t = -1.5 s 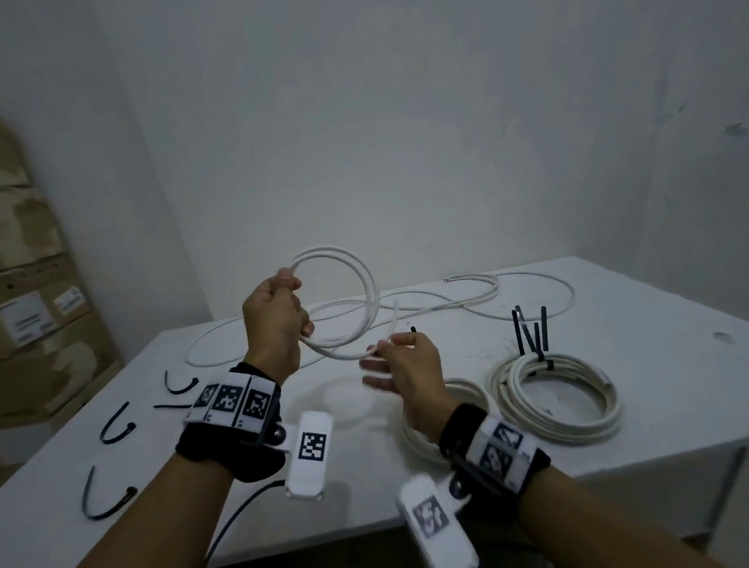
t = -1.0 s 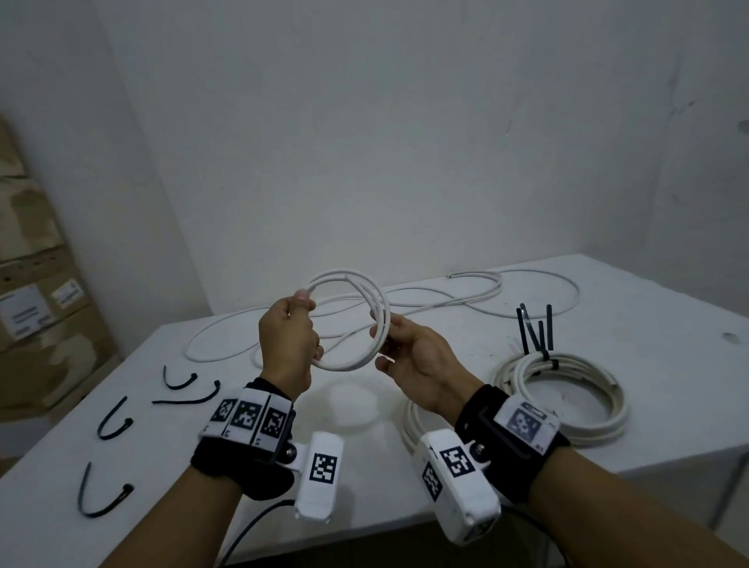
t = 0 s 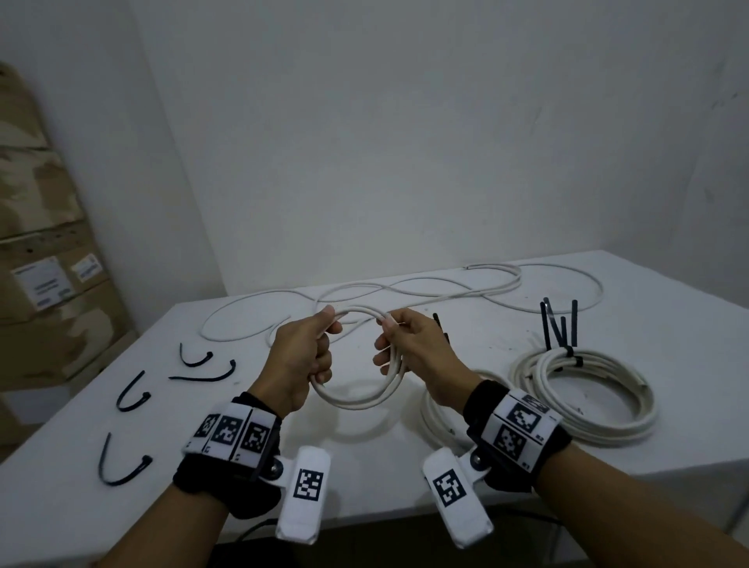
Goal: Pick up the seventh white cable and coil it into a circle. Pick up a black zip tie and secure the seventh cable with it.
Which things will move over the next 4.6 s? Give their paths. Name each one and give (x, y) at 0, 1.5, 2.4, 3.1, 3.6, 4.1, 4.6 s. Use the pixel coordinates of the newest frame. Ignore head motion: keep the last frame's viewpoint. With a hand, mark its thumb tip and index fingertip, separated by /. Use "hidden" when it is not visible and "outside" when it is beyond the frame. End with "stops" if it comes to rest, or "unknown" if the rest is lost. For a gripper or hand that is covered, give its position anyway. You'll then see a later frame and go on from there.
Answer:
white cable: (357, 357) (162, 402) (423, 360) (463, 339) (458, 340) hidden hidden
black zip tie: (206, 378) (228, 378) (419, 290) (500, 299) (490, 310) (487, 317) (492, 323)
left hand: (330, 306)/(338, 330) (131, 356)/(117, 364) (403, 299)/(403, 304) (458, 276)/(463, 289) (456, 273)/(456, 286) (436, 312)/(443, 302) (437, 322)/(451, 308)
right hand: (383, 316)/(377, 323) (251, 377)/(252, 376) (456, 353)/(453, 347) (487, 275)/(502, 248) (473, 285)/(477, 281) (475, 292)/(493, 285) (481, 295)/(495, 289)

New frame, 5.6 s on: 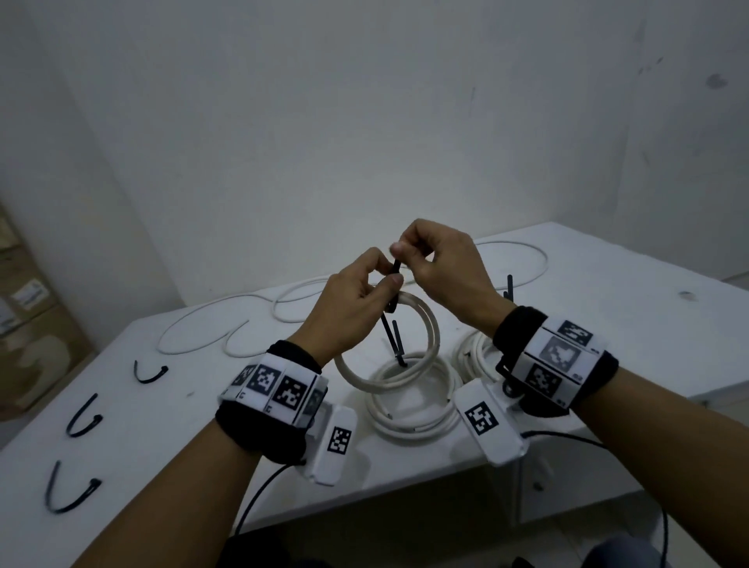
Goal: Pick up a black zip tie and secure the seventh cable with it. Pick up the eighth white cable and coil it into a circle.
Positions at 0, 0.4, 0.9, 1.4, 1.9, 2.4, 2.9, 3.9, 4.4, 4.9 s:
white cable: (389, 343) (389, 340) (402, 349) (390, 345) (415, 370) (411, 386) stops
black zip tie: (394, 281) (384, 260) (386, 251) (354, 255) (378, 309) (395, 326) stops
white cable: (269, 349) (269, 349) (269, 349) (269, 349) (269, 349) (269, 349) (269, 349) (321, 244) (382, 130) (395, 145)
left hand: (397, 274)/(391, 280) (382, 277)/(374, 293) (392, 285)/(382, 302) (366, 284)/(357, 300) (385, 357)/(381, 340) (390, 355)/(389, 342) (373, 329)/(363, 330) (286, 276)/(280, 287) (263, 228)/(270, 235) (327, 222)/(352, 234)
right hand: (393, 241)/(403, 254) (384, 222)/(376, 240) (378, 250)/(394, 264) (402, 266)/(404, 276) (435, 328)/(428, 318) (446, 356)/(455, 367) (416, 321)/(430, 318) (396, 254)/(403, 250) (517, 183)/(521, 198) (434, 252)/(430, 247)

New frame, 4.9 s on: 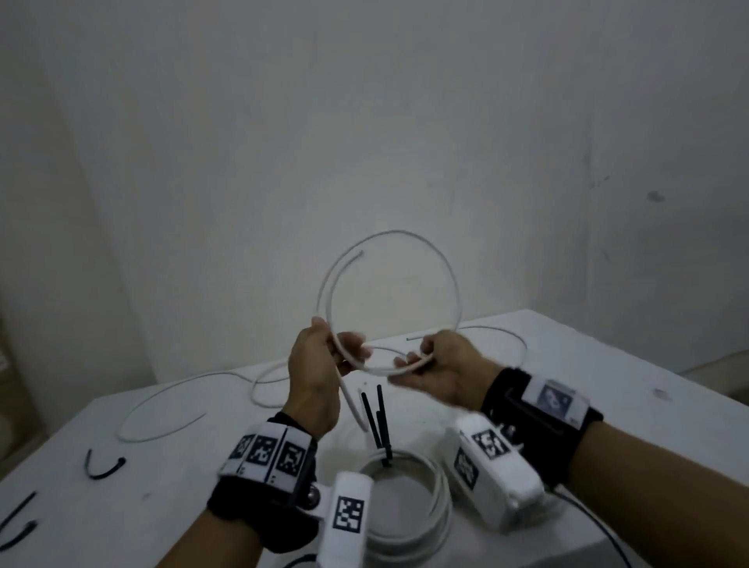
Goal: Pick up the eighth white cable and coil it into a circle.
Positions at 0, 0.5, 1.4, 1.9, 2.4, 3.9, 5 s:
white cable: (389, 300) (354, 391) (316, 389) (297, 397) (295, 395) (218, 407) (216, 481)
left hand: (317, 317)/(341, 330) (319, 304)/(311, 329) (292, 329)/(294, 347) (255, 315)/(278, 345) (244, 384)/(261, 372) (178, 322)/(194, 327) (180, 405)/(196, 408)
right hand: (419, 348)/(415, 345) (326, 354)/(324, 292) (341, 337)/(364, 331) (327, 349)/(333, 383) (323, 350)/(331, 366) (284, 405)/(308, 390) (310, 478)/(329, 459)

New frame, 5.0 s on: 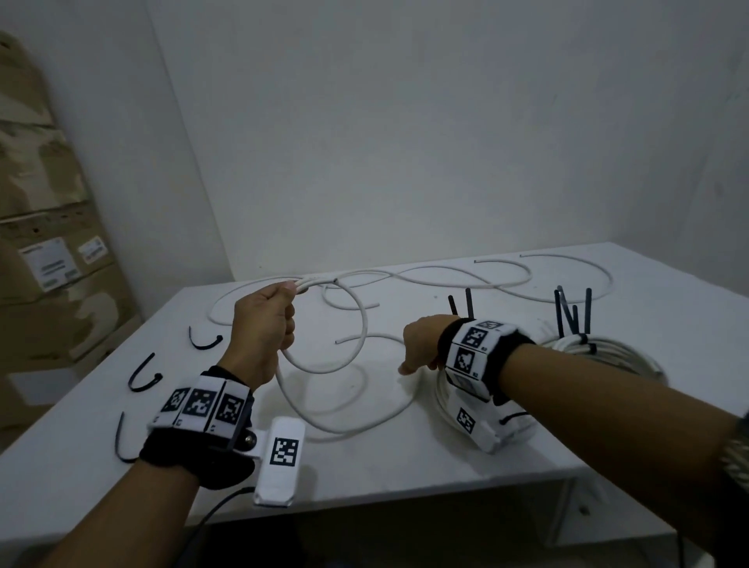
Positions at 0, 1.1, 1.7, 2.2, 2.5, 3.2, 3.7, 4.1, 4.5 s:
white cable: (334, 351) (345, 303) (400, 315) (422, 295) (425, 288) (423, 286) (420, 299) (423, 315) (417, 321)
left hand: (290, 285)/(305, 289) (313, 256)/(316, 271) (401, 245)/(395, 260) (411, 217)/(397, 227) (418, 247)/(397, 227) (399, 256)/(408, 262) (380, 235)/(396, 269) (385, 236)/(410, 274) (385, 239)/(400, 275)
right hand: (402, 366)/(425, 351) (387, 252)/(394, 255) (405, 240)/(405, 250) (409, 220)/(402, 235) (425, 210)/(419, 230) (430, 210)/(422, 226) (413, 230)/(406, 240) (406, 243)/(401, 256) (394, 246)/(378, 244)

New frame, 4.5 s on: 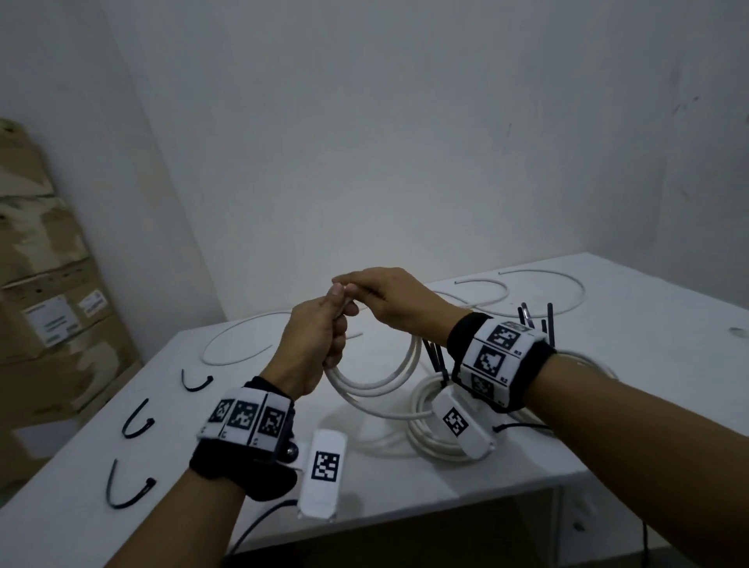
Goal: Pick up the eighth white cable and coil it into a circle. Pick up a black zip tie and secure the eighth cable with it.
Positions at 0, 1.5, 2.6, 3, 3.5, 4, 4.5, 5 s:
white cable: (373, 351) (333, 319) (220, 406) (100, 461) (100, 468) (263, 386) (362, 340) (392, 356)
black zip tie: (123, 500) (123, 500) (123, 500) (123, 500) (148, 472) (256, 405) (397, 378) (399, 305)
left hand: (337, 279)/(355, 310) (281, 286)/(299, 303) (179, 357)/(201, 377) (64, 409)/(48, 426) (63, 416)/(60, 425) (243, 338)/(236, 342) (349, 295)/(346, 297) (384, 306)/(386, 310)
right hand: (346, 284)/(336, 283) (386, 308)/(360, 321) (240, 353)/(241, 372) (178, 443)/(170, 436) (180, 474)/(191, 476) (309, 398)/(303, 407) (421, 382)/(432, 391) (425, 316)/(421, 326)

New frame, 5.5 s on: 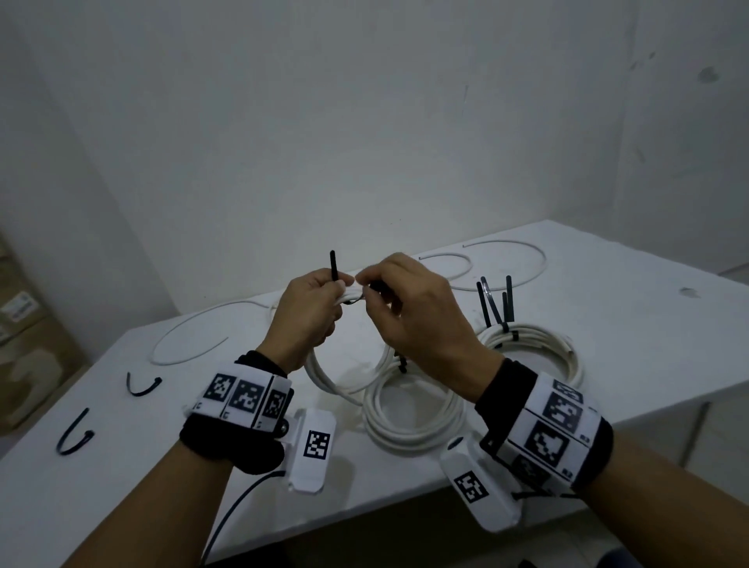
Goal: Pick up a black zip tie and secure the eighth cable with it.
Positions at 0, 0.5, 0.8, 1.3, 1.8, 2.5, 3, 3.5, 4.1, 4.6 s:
white cable: (349, 349) (358, 336) (371, 327) (368, 331) (355, 355) (355, 358) (358, 346) (374, 358) (360, 334) (370, 336)
black zip tie: (339, 281) (374, 295) (375, 295) (376, 302) (377, 314) (376, 265) (362, 244) (363, 250) (324, 237) (331, 240)
left hand: (338, 283)/(354, 285) (354, 280)/(365, 286) (355, 287)/(362, 293) (358, 295)/(365, 295) (360, 294)/(374, 304) (368, 292)/(377, 310) (358, 272)/(364, 270) (368, 283)/(365, 291) (336, 263)/(329, 274) (342, 266)/(340, 275)
right hand: (370, 286)/(363, 280) (374, 271)/(380, 263) (375, 281)/(377, 273) (379, 291)/(381, 285) (367, 293)/(374, 288) (376, 215)/(395, 234) (351, 247)/(353, 261) (354, 244)/(362, 268) (404, 304)/(408, 313) (400, 305)/(400, 307)

